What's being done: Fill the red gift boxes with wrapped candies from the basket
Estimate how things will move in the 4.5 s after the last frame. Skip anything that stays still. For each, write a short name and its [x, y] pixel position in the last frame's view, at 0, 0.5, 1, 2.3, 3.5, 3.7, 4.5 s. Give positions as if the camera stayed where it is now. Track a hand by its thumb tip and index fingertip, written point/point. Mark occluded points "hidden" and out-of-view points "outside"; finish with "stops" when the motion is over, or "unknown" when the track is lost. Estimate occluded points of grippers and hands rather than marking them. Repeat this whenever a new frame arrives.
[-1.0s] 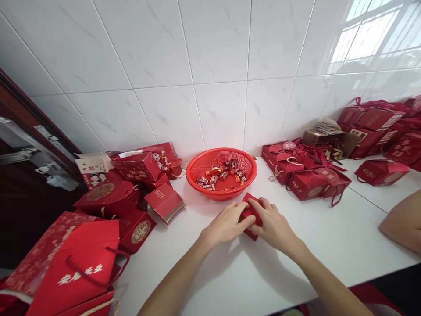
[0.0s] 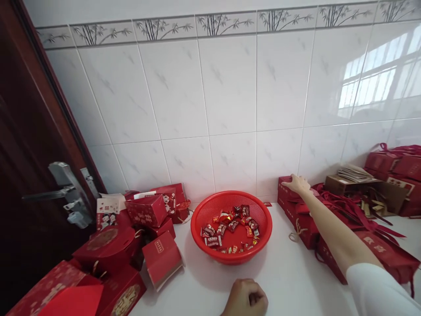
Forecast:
red gift box with white lining and printed label: [162, 260] [162, 260] [168, 277] [182, 292] outside outside [239, 308]
left hand: [263, 307]/[269, 310] [270, 315]/[273, 313] [190, 257]/[195, 235] [183, 252]/[185, 254] outside/[214, 282] outside/[216, 286] [215, 309]/[221, 262]
right hand: [283, 181]/[290, 179] [265, 177]/[270, 170] [253, 228]/[252, 221] [219, 252]/[229, 260] unknown

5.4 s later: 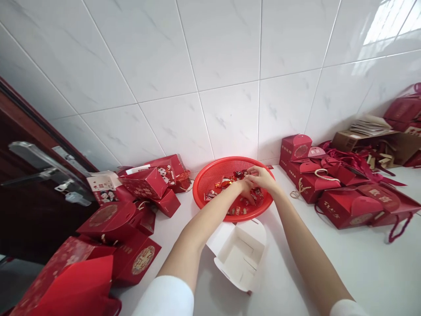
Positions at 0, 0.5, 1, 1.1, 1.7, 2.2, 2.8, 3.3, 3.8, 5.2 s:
handful of red wrapped candies: [247, 175] [245, 173] [247, 172] [247, 172] [244, 174] [236, 178] [238, 179] [242, 181] stops
right hand: [246, 176]/[246, 173] [246, 174]/[245, 172] [247, 173]/[246, 171] [247, 173]/[246, 171] [245, 173]/[246, 171] [237, 178]/[237, 174] [244, 182]/[242, 180] stops

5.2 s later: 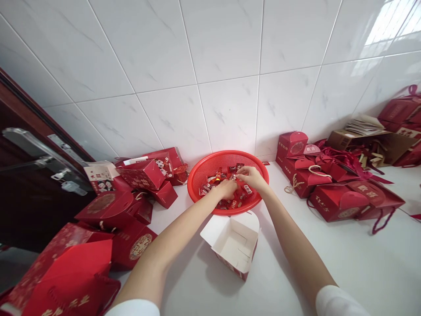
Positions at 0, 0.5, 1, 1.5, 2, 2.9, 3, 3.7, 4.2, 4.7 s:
handful of red wrapped candies: [236, 176] [237, 172] [240, 169] [255, 168] [254, 166] [247, 167] [250, 166] [251, 164] [251, 164] [247, 169]
left hand: [232, 196]/[237, 197] [237, 179]/[237, 172] [244, 176]/[240, 163] [239, 192]/[246, 192] [237, 192]/[245, 189] [241, 158]/[242, 158] [238, 158]/[239, 159] [231, 178]/[234, 178] [243, 194]/[239, 186] [236, 159]/[237, 164]
right hand: [238, 176]/[237, 176] [237, 168]/[237, 170] [241, 165]/[244, 164] [251, 155]/[255, 162] [251, 157]/[253, 160] [245, 162]/[249, 162] [247, 160]/[251, 161] [249, 156]/[252, 158] [249, 156]/[252, 159] [243, 159]/[245, 163]

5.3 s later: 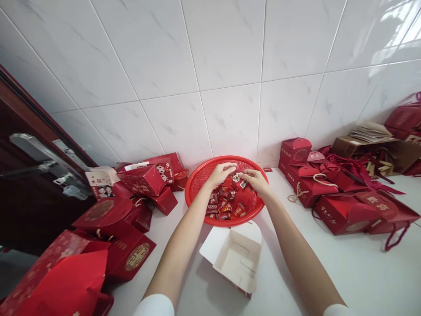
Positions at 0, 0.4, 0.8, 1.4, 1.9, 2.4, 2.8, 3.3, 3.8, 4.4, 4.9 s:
handful of red wrapped candies: [240, 181] [242, 177] [242, 177] [242, 178] [242, 178] [243, 178] [250, 173] [265, 200] [249, 218] [247, 227] [247, 243]
red and gold wrapped candy: hidden hidden hidden hidden hidden hidden [220, 195] [217, 219] [229, 237] [227, 254] [241, 278]
left hand: [236, 168]/[238, 166] [220, 190]/[225, 191] [213, 190]/[222, 184] [221, 207]/[221, 193] [225, 191]/[230, 189] [221, 213]/[226, 209] [227, 194]/[228, 185] [221, 221]/[228, 210] [229, 238]/[231, 226] [227, 239]/[234, 232] [223, 262]/[227, 236]
right hand: [236, 173]/[243, 179] [239, 170]/[248, 179] [239, 170]/[248, 178] [239, 170]/[248, 178] [239, 170]/[248, 178] [240, 169]/[247, 177] [248, 162]/[254, 171] [260, 183]/[269, 192] [241, 207]/[253, 214] [237, 214]/[250, 223] [227, 233]/[237, 237]

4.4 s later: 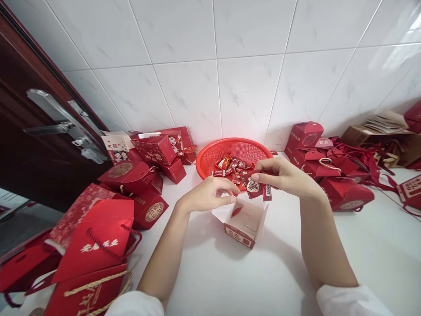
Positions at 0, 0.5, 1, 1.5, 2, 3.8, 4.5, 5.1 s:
red gift box with white lining and printed label: [244, 224] [244, 224] [242, 226] [243, 226] [243, 226] [248, 227] [243, 232] [242, 233]
handful of red wrapped candies: [257, 188] [255, 202] [247, 215] [243, 223] [243, 223] hidden hidden hidden
red and gold wrapped candy: [237, 209] [247, 227] [247, 227] hidden hidden hidden hidden hidden
left hand: [237, 199]/[242, 196] [232, 216]/[234, 200] [231, 216]/[238, 201] [233, 222]/[231, 209] [231, 230]/[231, 211] [240, 253]/[250, 245] [238, 235]/[230, 221] [240, 234]/[241, 216]
right hand: [250, 176]/[260, 185] [238, 192]/[245, 198] [238, 202]/[241, 207] [237, 194]/[236, 201] [238, 199]/[235, 203] [259, 221]/[259, 203] [254, 224]/[253, 210] [251, 233]/[250, 228]

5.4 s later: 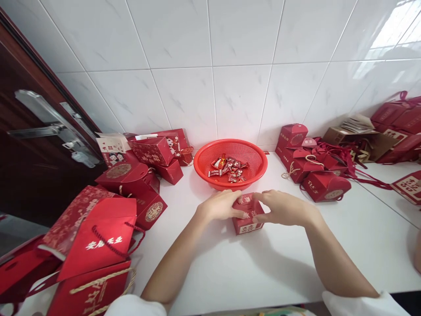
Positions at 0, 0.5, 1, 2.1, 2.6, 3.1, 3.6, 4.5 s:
red gift box with white lining and printed label: [247, 216] [247, 214] [307, 149] [304, 142] stops
red gift box with gold emblem and rope handles: [123, 177] [123, 177] [123, 177] [123, 177] [123, 177] [141, 179] [238, 211] [228, 219]
left hand: [248, 217]/[239, 208] [250, 209]/[243, 208] [241, 206]/[228, 207] [240, 206]/[231, 206] [165, 159]/[161, 147] [137, 165]/[141, 161] [232, 181]/[235, 184] [217, 229]/[229, 192]
right hand: [253, 217]/[254, 208] [244, 214]/[246, 202] [303, 142]/[307, 134] [272, 141]/[273, 136] [256, 212]/[253, 216] [254, 214]/[251, 220] [265, 193]/[261, 193] unknown

